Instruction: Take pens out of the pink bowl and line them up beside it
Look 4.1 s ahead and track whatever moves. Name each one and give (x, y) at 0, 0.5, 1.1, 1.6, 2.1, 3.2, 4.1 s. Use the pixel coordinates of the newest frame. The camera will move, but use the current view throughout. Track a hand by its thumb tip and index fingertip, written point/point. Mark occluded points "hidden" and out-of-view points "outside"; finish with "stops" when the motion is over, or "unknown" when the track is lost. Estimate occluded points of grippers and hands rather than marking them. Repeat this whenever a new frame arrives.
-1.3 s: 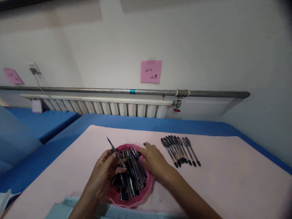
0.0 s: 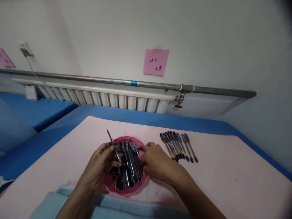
black gel pen with clear barrel: (115, 147) (114, 147) (114, 146) (124, 151) (123, 149) (114, 146) (116, 147)
left hand: (117, 147)/(115, 146) (116, 146)/(115, 145) (116, 146)/(115, 146) (126, 154)/(127, 151) (128, 155)/(126, 149) (120, 146)/(117, 144) (121, 148)/(119, 146)
right hand: (145, 165)/(142, 168) (145, 163)/(140, 168) (141, 169)/(139, 170) (140, 161)/(137, 164) (132, 156)/(128, 149) (131, 157)/(128, 156) (130, 158)/(126, 152)

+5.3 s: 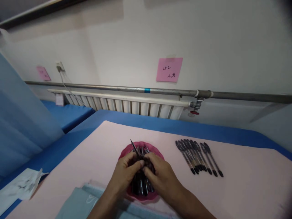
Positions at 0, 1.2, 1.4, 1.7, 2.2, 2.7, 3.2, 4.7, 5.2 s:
black gel pen with clear barrel: (139, 156) (146, 149) (141, 154) (130, 163) (132, 160) (134, 163) (136, 161) (149, 146) (143, 152)
black rubber pen grip: hidden hidden (119, 145) (119, 143) (122, 144) (125, 147) (130, 150) (147, 138) (139, 143)
left hand: (143, 160)/(144, 156) (126, 157)/(127, 156) (123, 147)/(123, 146) (121, 146)/(119, 142) (125, 148)/(124, 144) (129, 150)/(127, 148) (133, 151)/(133, 151) (128, 158)/(131, 153) (128, 148)/(128, 146)
right hand: (146, 167)/(141, 163) (150, 160)/(146, 157) (149, 166)/(143, 164) (147, 179)/(139, 178) (147, 176)/(140, 177) (142, 176)/(136, 174) (143, 171)/(139, 169) (153, 156)/(150, 155) (150, 161)/(146, 160)

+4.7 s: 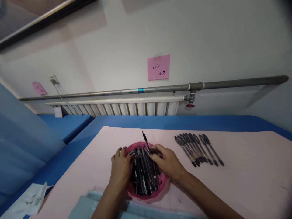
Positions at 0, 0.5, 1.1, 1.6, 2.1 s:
black gel pen with clear barrel: (148, 145) (143, 152) (136, 159) stops
black rubber pen grip: (145, 137) (138, 144) hidden hidden hidden
left hand: (130, 160)/(132, 155) (127, 150)/(128, 149) (122, 150)/(121, 150) (124, 152)/(124, 151) (122, 149)/(121, 148)
right hand: (152, 155)/(149, 154) (150, 160)/(146, 159) (150, 167)/(143, 168) (146, 165)/(141, 166) (144, 164)/(142, 164)

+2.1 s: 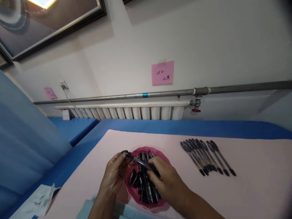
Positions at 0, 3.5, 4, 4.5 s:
black gel pen with clear barrel: (142, 163) (124, 162) (125, 163) (123, 164)

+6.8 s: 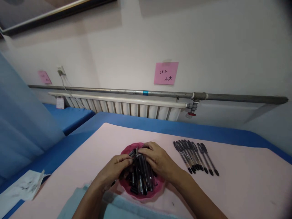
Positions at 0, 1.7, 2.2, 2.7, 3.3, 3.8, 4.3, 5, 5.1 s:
left hand: (135, 158)/(133, 166) (147, 166)/(145, 157) unknown
right hand: (145, 155)/(136, 153) (214, 162)/(212, 164) (226, 168)/(224, 166) outside/(269, 210) outside outside (209, 203)/(202, 198) (150, 160)/(145, 158) (150, 161)/(144, 160)

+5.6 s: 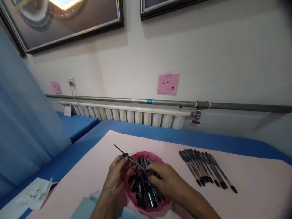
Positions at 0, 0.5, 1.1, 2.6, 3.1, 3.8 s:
pen refill with black grip: (125, 154) (125, 154) (131, 156) (129, 161) (133, 162) (138, 167)
clear pen barrel: (141, 167) (141, 169) (143, 170) (137, 171) (139, 171) (141, 173)
left hand: (129, 157)/(127, 156) (130, 157)/(127, 157) (135, 159)/(135, 160) (125, 158)/(124, 154) (132, 159)/(128, 157) (138, 163)/(135, 162)
right hand: (154, 177)/(148, 179) (154, 178)/(147, 181) (150, 175)/(144, 174) (146, 179)/(139, 179) (145, 180)/(139, 178) (144, 179)/(140, 178)

